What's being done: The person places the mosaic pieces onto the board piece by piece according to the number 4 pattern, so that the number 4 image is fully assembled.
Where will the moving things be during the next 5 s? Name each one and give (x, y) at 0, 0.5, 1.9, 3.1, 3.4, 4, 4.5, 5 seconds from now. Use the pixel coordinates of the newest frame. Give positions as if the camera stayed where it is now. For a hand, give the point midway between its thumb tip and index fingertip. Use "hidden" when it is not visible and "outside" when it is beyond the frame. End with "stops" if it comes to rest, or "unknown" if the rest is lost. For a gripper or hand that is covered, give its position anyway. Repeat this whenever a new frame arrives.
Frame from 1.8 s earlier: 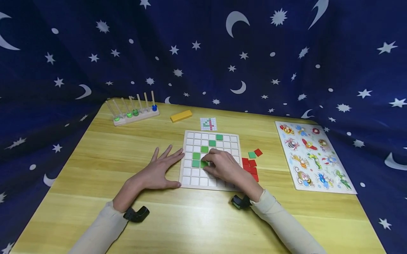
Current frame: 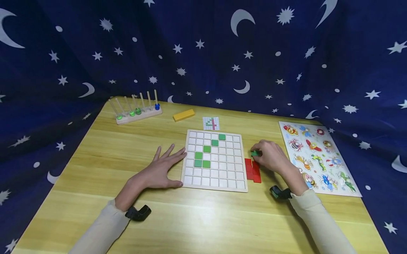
green square tile: (254, 153) (240, 153) (214, 164) stops
red square tile: (262, 153) (262, 153) (262, 153) (264, 153) (264, 152) (248, 147) (234, 145) (224, 144)
right hand: (258, 154) (243, 155) (217, 166) (269, 155) (269, 154) (252, 149) (238, 147) (228, 145)

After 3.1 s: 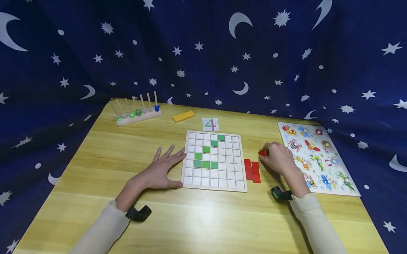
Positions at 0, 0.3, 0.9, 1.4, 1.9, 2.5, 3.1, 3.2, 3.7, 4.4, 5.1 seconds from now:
red square tile: (263, 153) (263, 152) (247, 148) (233, 145) (224, 144) stops
red square tile: (247, 162) (247, 162) (247, 162) (247, 162) (247, 162) (247, 162) (247, 162) (247, 162) (248, 158) (243, 150) (222, 151)
right hand: (268, 155) (268, 154) (251, 149) (237, 148) (228, 146) (226, 146) (245, 152) (249, 155) (252, 157) (247, 152) (225, 153)

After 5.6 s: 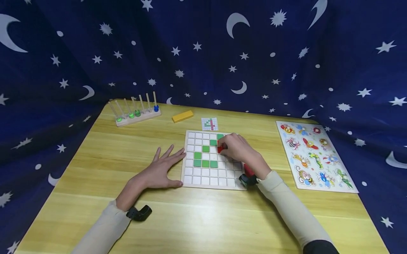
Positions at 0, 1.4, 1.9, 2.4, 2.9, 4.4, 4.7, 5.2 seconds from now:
red square tile: hidden (255, 162) (255, 161) (248, 156) (231, 155) (221, 157) stops
right hand: (224, 153) (258, 161) (259, 162) (252, 159) (234, 157) (252, 167) (252, 164) (251, 162)

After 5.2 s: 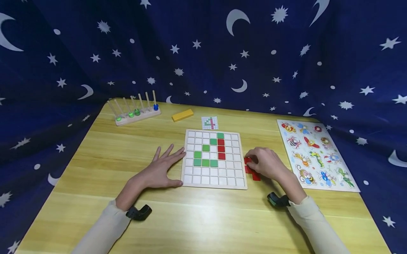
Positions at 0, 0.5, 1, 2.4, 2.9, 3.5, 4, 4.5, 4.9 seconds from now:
red square tile: (247, 160) (247, 157) (233, 161) (222, 163) stops
red square tile: (249, 170) (249, 170) (249, 170) (249, 170) (249, 169) (237, 167) (224, 171) stops
right hand: (252, 161) (251, 160) (236, 164) (249, 165) (253, 171) (242, 169) (228, 173) stops

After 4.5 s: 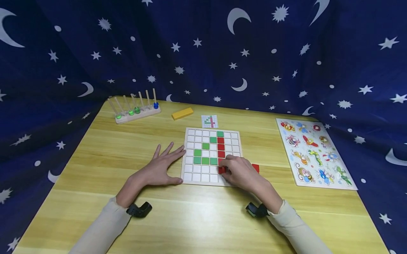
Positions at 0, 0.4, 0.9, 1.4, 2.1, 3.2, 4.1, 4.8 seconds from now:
red square tile: (256, 167) (256, 167) (255, 168) (255, 169) (256, 162) (230, 172) (222, 178) (222, 179)
right hand: (225, 173) (226, 173) (238, 170) (258, 173) (260, 163) (233, 174) (224, 182) (242, 176)

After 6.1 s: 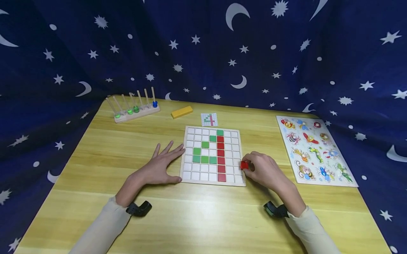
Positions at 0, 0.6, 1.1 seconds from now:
red square tile: (245, 165) (231, 161) (228, 161)
right hand: (249, 169) (235, 164) (233, 164)

